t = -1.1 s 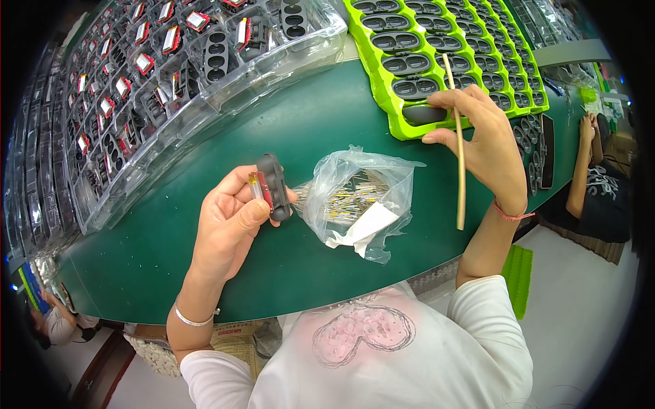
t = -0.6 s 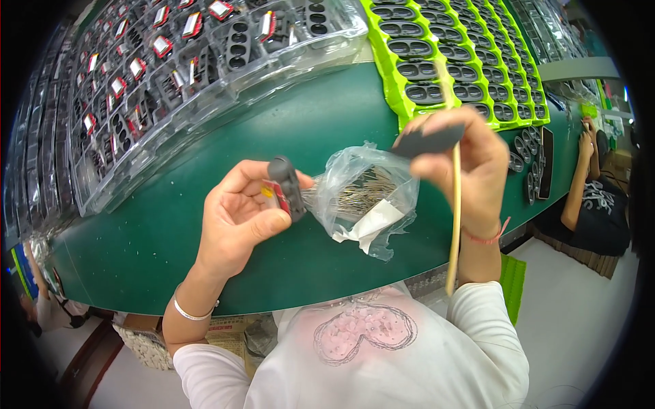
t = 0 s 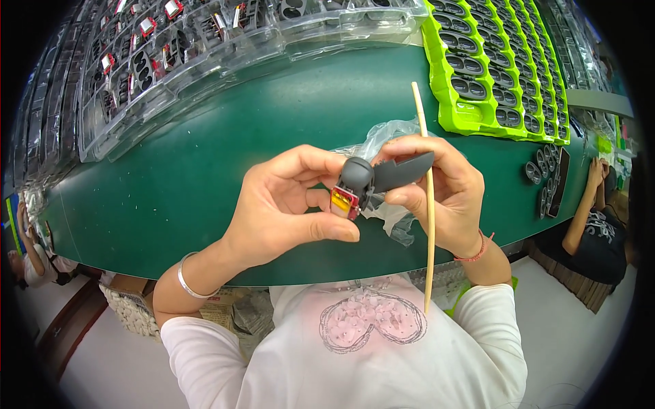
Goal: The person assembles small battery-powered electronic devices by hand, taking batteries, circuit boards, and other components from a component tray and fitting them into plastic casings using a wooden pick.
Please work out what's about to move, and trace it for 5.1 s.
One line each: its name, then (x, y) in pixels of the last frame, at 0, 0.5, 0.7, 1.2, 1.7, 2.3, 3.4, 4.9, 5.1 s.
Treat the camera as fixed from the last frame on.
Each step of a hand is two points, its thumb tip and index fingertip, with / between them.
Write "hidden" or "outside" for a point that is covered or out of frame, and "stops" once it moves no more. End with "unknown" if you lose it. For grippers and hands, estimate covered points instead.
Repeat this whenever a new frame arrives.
dark gray earbud case insert with red circuit board and battery: (352, 187) (352, 198) (344, 181) (344, 184) (348, 185) (356, 195) (363, 196) (353, 207) (350, 212)
dark gray oval case lid: (401, 172) (401, 169) (397, 176) (394, 188) (394, 197) (390, 187) (392, 186) (357, 182) (354, 187)
wooden pick: (430, 196) (444, 203) (431, 194) (430, 206) (432, 212) (427, 211) (422, 208) (424, 212) (427, 212)
left hand: (350, 234)/(352, 173) (355, 257)/(344, 182) (352, 219)/(345, 161) (328, 206)/(348, 163) (335, 212)/(347, 159) (347, 226)/(355, 166) (343, 239)/(343, 187) (353, 232)/(349, 166) (356, 239)/(345, 176)
right hand: (384, 207)/(386, 152) (390, 190)/(394, 135) (392, 191)/(394, 132) (388, 209)/(386, 143) (399, 226)/(377, 146) (390, 209)/(378, 144) (383, 224)/(373, 151) (384, 212)/(367, 159) (383, 217)/(363, 161)

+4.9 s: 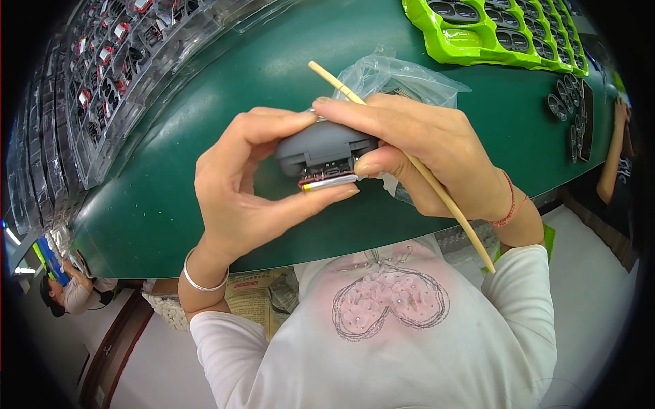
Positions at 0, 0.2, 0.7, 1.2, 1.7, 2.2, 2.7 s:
dark gray earbud case insert with red circuit board and battery: (326, 169) (322, 175) (314, 197) (318, 176) (319, 172) (314, 174) (293, 149)
dark gray oval case lid: (325, 139) (322, 145) (318, 170) (316, 148) (318, 144) (312, 145) (289, 119)
wooden pick: (414, 162) (418, 161) (398, 150) (405, 151) (409, 155) (410, 150) (406, 131)
left hand: (341, 197)/(314, 122) (342, 206)/(310, 135) (335, 187)/(303, 142) (335, 201)/(301, 136) (339, 202)/(305, 137) (338, 204)/(309, 134) (311, 172)/(277, 109)
right hand: (362, 169)/(327, 109) (360, 175)/(324, 112) (357, 181)/(318, 130) (352, 173)/(327, 125) (352, 167)/(334, 122) (357, 169)/(339, 113) (388, 131)/(388, 117)

